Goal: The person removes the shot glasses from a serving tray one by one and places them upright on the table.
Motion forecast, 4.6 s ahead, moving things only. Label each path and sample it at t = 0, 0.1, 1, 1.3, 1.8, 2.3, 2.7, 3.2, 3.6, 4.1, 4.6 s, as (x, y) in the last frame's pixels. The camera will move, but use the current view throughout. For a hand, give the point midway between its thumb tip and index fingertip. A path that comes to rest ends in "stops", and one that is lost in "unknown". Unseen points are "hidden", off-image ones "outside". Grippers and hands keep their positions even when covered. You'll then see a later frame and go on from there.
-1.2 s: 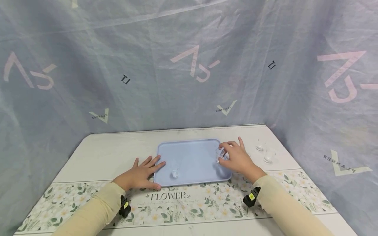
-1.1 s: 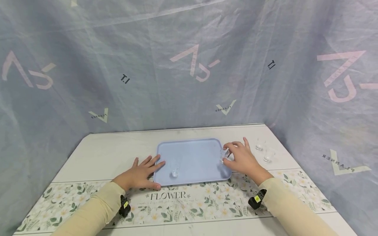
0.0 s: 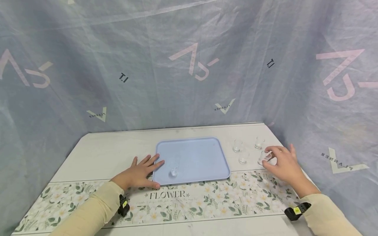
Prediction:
clear shot glass: (263, 159) (267, 158) (277, 166) stops
right hand: (266, 157) (270, 157) (277, 166) (277, 166) (277, 159) (260, 145) (234, 144) (206, 148) (190, 155) (177, 164) (172, 168)

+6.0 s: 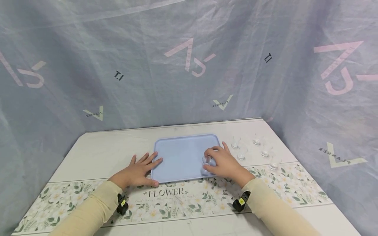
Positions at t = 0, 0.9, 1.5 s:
clear shot glass: (207, 163) (238, 163) (249, 165)
right hand: (205, 163) (236, 162) (247, 164)

